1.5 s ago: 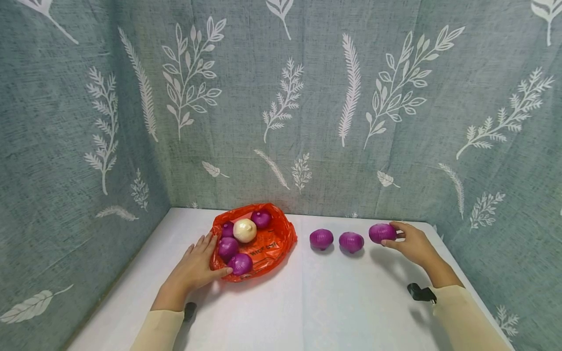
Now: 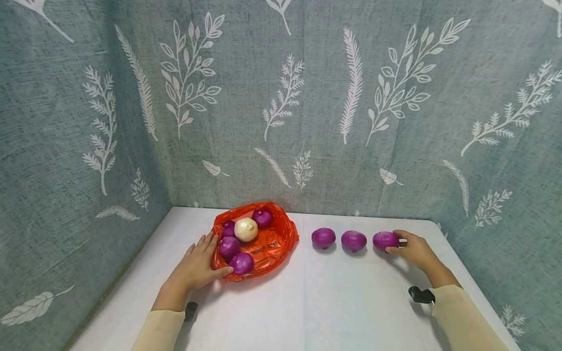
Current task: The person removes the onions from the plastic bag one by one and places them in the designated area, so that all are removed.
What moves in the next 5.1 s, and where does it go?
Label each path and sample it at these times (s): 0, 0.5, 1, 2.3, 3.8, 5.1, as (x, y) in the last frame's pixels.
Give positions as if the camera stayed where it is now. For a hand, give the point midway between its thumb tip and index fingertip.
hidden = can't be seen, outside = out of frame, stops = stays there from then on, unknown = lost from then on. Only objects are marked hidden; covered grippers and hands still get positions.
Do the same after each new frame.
right hand: (380, 240) (382, 240) (384, 240) (386, 230) (344, 223) (296, 230)

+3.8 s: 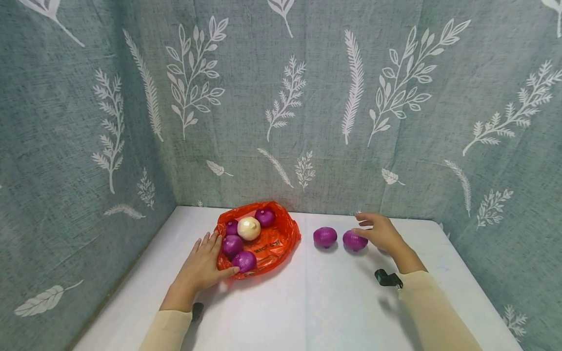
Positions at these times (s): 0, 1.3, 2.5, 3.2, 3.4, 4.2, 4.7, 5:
purple onion: (244, 261) (244, 261) (244, 261) (244, 262) (244, 262) (249, 259) (255, 256) (258, 255)
right hand: (346, 222) (298, 229) (255, 248) (239, 256) (238, 257) (243, 254) (249, 252) (252, 251)

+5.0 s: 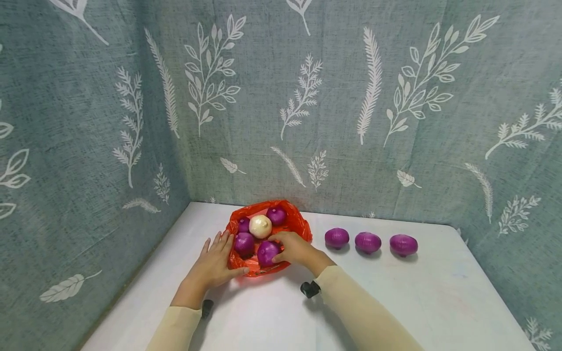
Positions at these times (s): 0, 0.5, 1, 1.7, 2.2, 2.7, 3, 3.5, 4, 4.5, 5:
purple onion: (269, 253) (266, 255) (267, 257) (266, 255) (266, 251) (265, 253) (268, 253) (271, 254) (276, 247) (286, 245) (296, 247)
right hand: (263, 249) (264, 246) (261, 245) (258, 247) (256, 243) (253, 246) (258, 251) (261, 251) (266, 243) (278, 241) (290, 242)

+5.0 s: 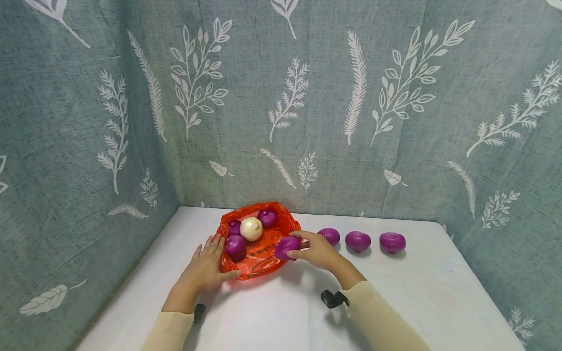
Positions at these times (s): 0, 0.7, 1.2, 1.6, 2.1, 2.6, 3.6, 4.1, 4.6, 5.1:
purple onion: (287, 249) (307, 257) (318, 261) (325, 264) (331, 268) stops
right hand: (281, 243) (302, 252) (314, 257) (320, 261) (323, 263) (326, 265) stops

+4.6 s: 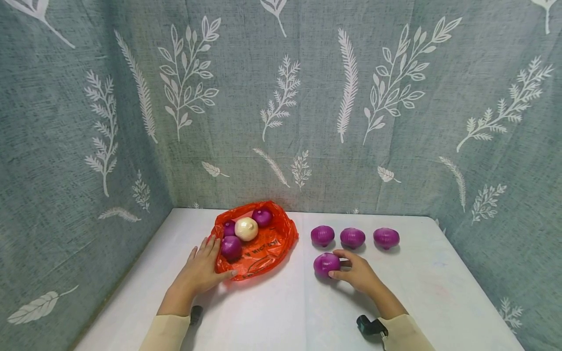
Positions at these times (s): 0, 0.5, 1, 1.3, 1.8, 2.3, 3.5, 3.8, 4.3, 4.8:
right hand: (323, 262) (324, 261) (322, 263) (324, 263) (324, 263) (325, 255) (289, 238) (275, 238) (256, 241) (245, 245)

